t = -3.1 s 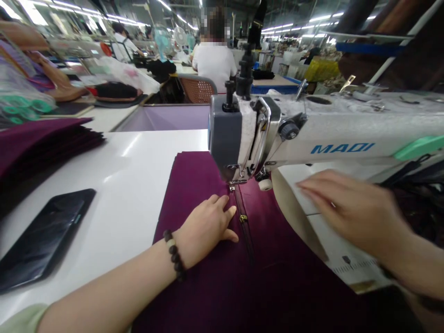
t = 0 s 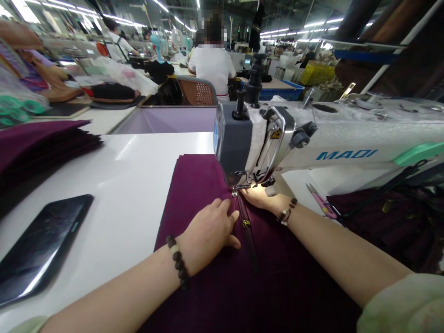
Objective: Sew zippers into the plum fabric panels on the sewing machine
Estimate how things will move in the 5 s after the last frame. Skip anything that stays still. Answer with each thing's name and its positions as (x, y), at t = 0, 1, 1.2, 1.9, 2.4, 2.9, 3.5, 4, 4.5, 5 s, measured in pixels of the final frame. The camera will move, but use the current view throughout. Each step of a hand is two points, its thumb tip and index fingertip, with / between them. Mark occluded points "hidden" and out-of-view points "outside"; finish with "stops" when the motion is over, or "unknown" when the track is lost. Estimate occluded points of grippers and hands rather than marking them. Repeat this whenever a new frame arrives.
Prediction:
plum fabric panel with zipper and grey lining: (251, 248) (251, 246) (251, 246) (251, 246) (250, 244) (252, 245) (251, 241) (251, 238) (252, 238) (256, 247)
left hand: (240, 244)/(235, 216) (240, 243)/(235, 213) (239, 244)/(238, 211) (236, 243)/(238, 211) (236, 241)/(238, 208) (238, 242)/(238, 208) (238, 234)/(238, 207) (239, 230)/(237, 203) (237, 227)/(237, 204) outside/(261, 276)
right hand: (242, 187)/(240, 190) (241, 186)/(239, 191) (242, 187)/(241, 192) (250, 210)/(238, 201) (249, 209)/(238, 200) (249, 210)/(239, 199) (249, 206)/(238, 196) (248, 202)/(237, 193) (249, 200)/(237, 191) (272, 249)/(254, 235)

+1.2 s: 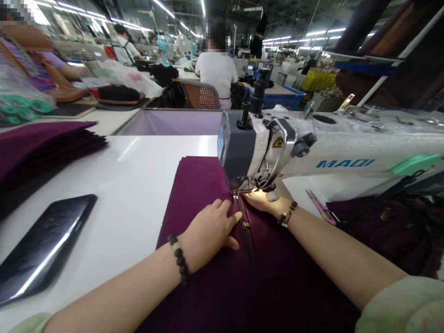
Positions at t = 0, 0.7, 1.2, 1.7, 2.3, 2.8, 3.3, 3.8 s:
left hand: (239, 248)/(238, 215) (236, 247)/(238, 215) (236, 245)/(238, 213) (238, 246)/(239, 213) (238, 239)/(239, 211) (239, 234)/(238, 207) (237, 232)/(238, 208) outside/(260, 281)
right hand: (243, 191)/(241, 196) (251, 215)/(239, 205) (249, 214)/(239, 204) (250, 214)/(240, 204) (249, 210)/(239, 200) (249, 206)/(238, 198) (250, 205)/(238, 196) (271, 254)/(254, 239)

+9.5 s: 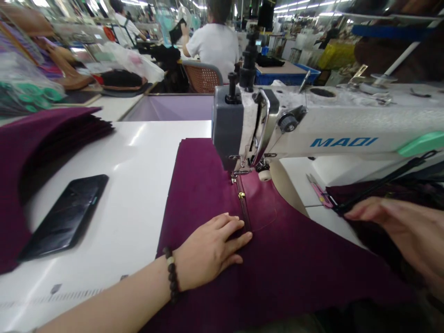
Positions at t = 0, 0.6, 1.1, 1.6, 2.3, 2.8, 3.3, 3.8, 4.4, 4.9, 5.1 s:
plum fabric panel with zipper and grey lining: (248, 226) (246, 221) (246, 219) (245, 216) (242, 203) (240, 198) stops
left hand: (245, 258)/(253, 237) (244, 259)/(253, 237) (243, 256)/(253, 235) (243, 251)/(251, 231) (238, 235)/(246, 217) (237, 226)/(245, 208) (236, 225)/(243, 214) (241, 234)/(246, 210) stops
right hand: (384, 202)/(363, 216) (254, 210)/(240, 196) (252, 209)/(239, 196) (251, 206)/(238, 194) (246, 195)/(236, 182) (245, 189)/(237, 179) stops

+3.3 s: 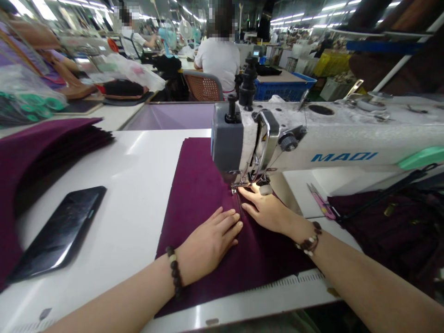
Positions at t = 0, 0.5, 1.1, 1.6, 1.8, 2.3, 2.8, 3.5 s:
plum fabric panel with zipper and grey lining: (241, 212) (241, 211) (241, 209) (241, 210) (240, 209) (240, 204) stops
left hand: (238, 240)/(245, 227) (243, 250)/(248, 223) (240, 248)/(246, 224) (241, 248)/(246, 223) (241, 247)/(246, 222) (240, 240)/(245, 218) (240, 238)/(245, 215) (238, 241)/(244, 214)
right hand: (245, 203)/(237, 189) (245, 202)/(237, 188) (244, 202)/(237, 190) (244, 201)/(237, 190) (243, 200)/(237, 190) (243, 197)/(238, 193) (240, 197)/(239, 196) (241, 193)/(238, 194)

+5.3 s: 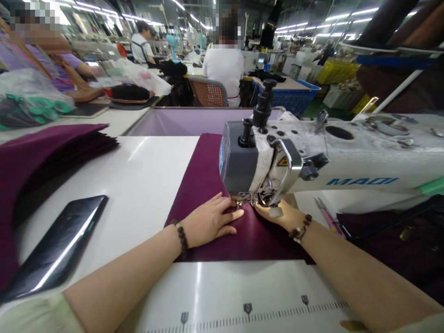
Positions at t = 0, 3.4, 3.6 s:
plum fabric panel with zipper and grey lining: (239, 199) (298, 208) (296, 209)
left hand: (237, 231)/(243, 213) (225, 222)/(237, 215) (232, 207)/(241, 204)

